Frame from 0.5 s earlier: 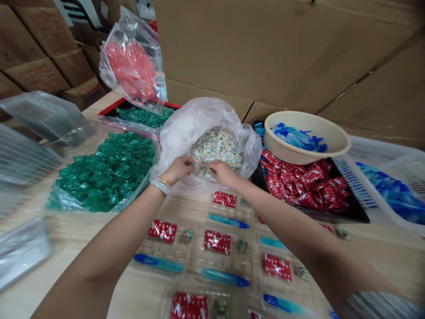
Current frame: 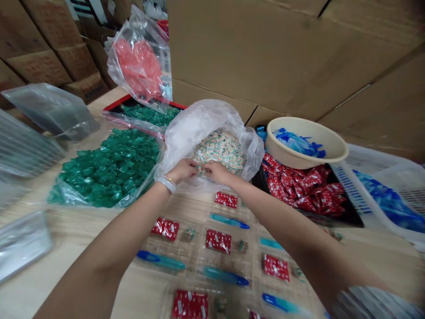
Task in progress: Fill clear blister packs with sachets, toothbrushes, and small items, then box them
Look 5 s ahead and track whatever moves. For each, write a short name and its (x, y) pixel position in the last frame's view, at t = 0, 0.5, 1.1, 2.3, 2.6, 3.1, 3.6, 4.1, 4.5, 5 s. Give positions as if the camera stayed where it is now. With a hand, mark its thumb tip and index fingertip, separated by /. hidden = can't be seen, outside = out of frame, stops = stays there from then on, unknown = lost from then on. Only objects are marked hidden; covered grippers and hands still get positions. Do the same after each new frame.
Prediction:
small patterned packet: hidden hidden hidden (210, 168) (210, 165) (221, 175) outside outside outside outside
small patterned packet: hidden hidden hidden (216, 170) (215, 165) (292, 182) outside (404, 305) (357, 273) (366, 283)
left hand: (199, 171)/(199, 170) (201, 171)/(201, 172) (205, 174)/(211, 173) (209, 172)/(214, 168) (211, 174)/(211, 174) (227, 174)/(226, 174) outside outside outside outside/(393, 316)
right hand: (205, 174)/(201, 172) (212, 172)/(206, 170) (217, 176)/(211, 174) (217, 174)/(213, 171) (218, 172)/(214, 172) (293, 184)/(298, 191) outside outside/(406, 312) (376, 289)/(366, 283) (387, 292)/(379, 285)

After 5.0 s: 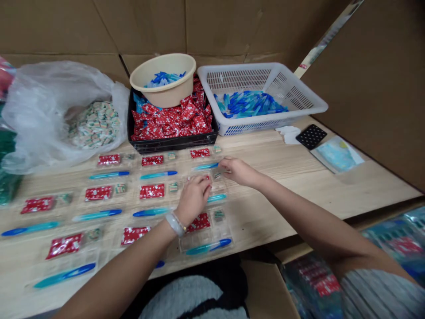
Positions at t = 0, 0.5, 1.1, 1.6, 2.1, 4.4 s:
left hand: (211, 189)/(215, 186) (216, 177)/(218, 178) (216, 179)/(219, 178) (218, 221)/(218, 222) (219, 219)/(221, 220) outside
right hand: (224, 174)/(219, 171) (226, 175)/(224, 178) (223, 176)/(223, 177) (226, 220)/(223, 222) (229, 213)/(224, 215) outside

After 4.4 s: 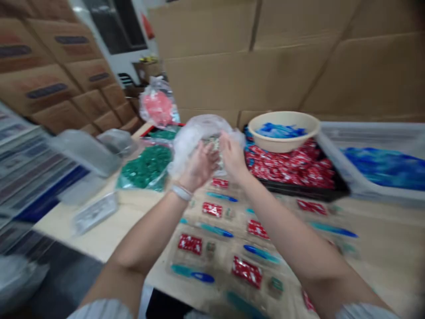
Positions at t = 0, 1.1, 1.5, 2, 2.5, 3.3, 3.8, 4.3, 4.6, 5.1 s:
short stack of clear blister trays: (96, 213) (105, 223) (100, 225) (93, 223) (75, 231) stops
empty clear blister tray: hidden hidden hidden hidden (117, 231) (150, 223) (144, 226) (143, 225) (152, 226) (172, 212)
empty clear blister tray: hidden hidden hidden hidden hidden hidden hidden hidden (128, 255) (147, 254)
filled blister pack: hidden (185, 201) (186, 198) (186, 198) (186, 198) (186, 198) (187, 190) stops
left hand: (200, 140)/(223, 143) (102, 240)/(106, 214) (99, 240)/(106, 216) (96, 238)/(96, 216) (70, 239)/(71, 212) (127, 244)/(130, 246) (131, 243)/(132, 239) (130, 244)/(133, 241) (112, 224)/(114, 228) (122, 255)/(127, 253)
right hand: (202, 149)/(196, 146) (140, 224)/(138, 210) (112, 232)/(110, 227) (104, 227)/(107, 227) (114, 238)/(114, 242) (144, 238)/(149, 236) (170, 209)/(167, 196) (140, 237)/(143, 235) (138, 243)/(136, 239) (174, 224)/(174, 228)

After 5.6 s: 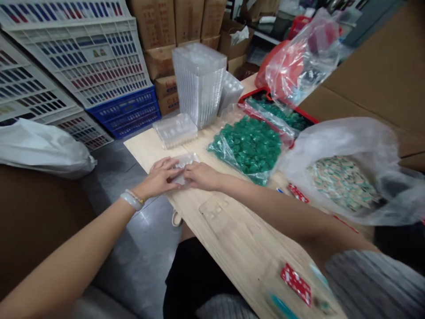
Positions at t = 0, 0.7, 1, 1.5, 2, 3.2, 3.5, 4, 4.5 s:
short stack of clear blister trays: (181, 169) (178, 167) (170, 166) (174, 172) (167, 164) (179, 162) stops
empty clear blister tray: (222, 222) (222, 222) (222, 222) (222, 222) (222, 222) (222, 222) (260, 227) (226, 251) (227, 240)
empty clear blister tray: hidden hidden (180, 163) (210, 169) (200, 183) (221, 196) stops
filled blister pack: (294, 195) hidden hidden hidden hidden (290, 194) (294, 194) (303, 196) (303, 196)
filled blister pack: (294, 294) (294, 294) (294, 294) (294, 294) (294, 294) (294, 294) (294, 294) (294, 294) (306, 296)
left hand: (181, 188)/(184, 170) (178, 181)/(183, 169) (171, 172)/(164, 146) (172, 192)/(171, 169) (165, 182)/(165, 160) (233, 189)/(232, 190) (274, 247)/(278, 247) (238, 302)/(239, 299) (262, 299)/(276, 282)
right hand: (189, 187)/(188, 182) (188, 179)/(186, 181) (193, 173)/(190, 174) (224, 183)/(219, 182) (193, 183)/(192, 180) (292, 201)/(288, 193) (304, 214)/(297, 200) (281, 225)/(273, 213) outside/(294, 281)

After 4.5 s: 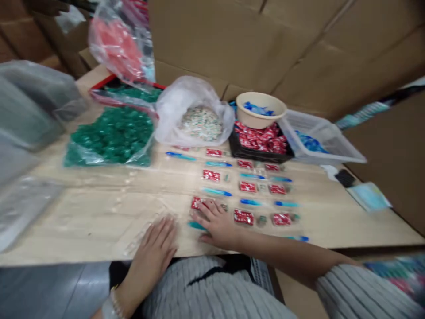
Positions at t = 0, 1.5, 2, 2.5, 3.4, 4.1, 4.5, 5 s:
empty clear blister tray: (151, 230) hidden hidden hidden (163, 239) hidden hidden hidden
filled blister pack: (216, 183) (243, 191) (245, 190) stops
filled blister pack: (207, 215) (262, 231) (262, 231) (266, 231) hidden hidden hidden hidden
filled blister pack: (250, 224) (250, 224) (250, 224) (274, 232) hidden hidden hidden hidden
filled blister pack: (288, 227) (322, 229) stops
left hand: (174, 249)/(178, 229) (251, 202)/(242, 177) unknown
right hand: (200, 242)/(191, 215) (308, 230)/(317, 222) (310, 227)/(320, 219) (292, 243)/(294, 225) (194, 191)/(191, 188) (138, 131)/(133, 130) (135, 117)/(131, 117) (153, 120)/(154, 118)

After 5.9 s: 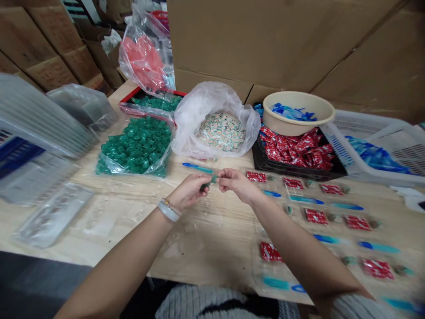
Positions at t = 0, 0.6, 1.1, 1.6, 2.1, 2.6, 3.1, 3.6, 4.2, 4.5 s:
small green plastic cap: hidden hidden (207, 189) (208, 201) (210, 188) stops
small green plastic cap: (203, 187) (201, 193) (200, 196) (200, 199) (198, 198) (205, 192) (213, 202) (210, 200) (214, 195) (210, 210)
left hand: (215, 178)/(214, 180) (208, 183)/(209, 183) (207, 190)/(209, 185) (209, 200)/(214, 197) (203, 196)/(205, 190) (207, 193)/(205, 187) (212, 204)/(218, 199) (210, 204)/(213, 197) (211, 197)/(215, 193) (209, 207)/(213, 207)
right hand: (215, 180)/(219, 177) (216, 184)/(212, 182) (213, 190)/(208, 188) (214, 204)/(208, 199) (213, 191)/(210, 191) (208, 198)/(205, 193) (218, 199)/(218, 201) (212, 202)/(211, 201) (219, 196)/(217, 201) (216, 210)/(213, 206)

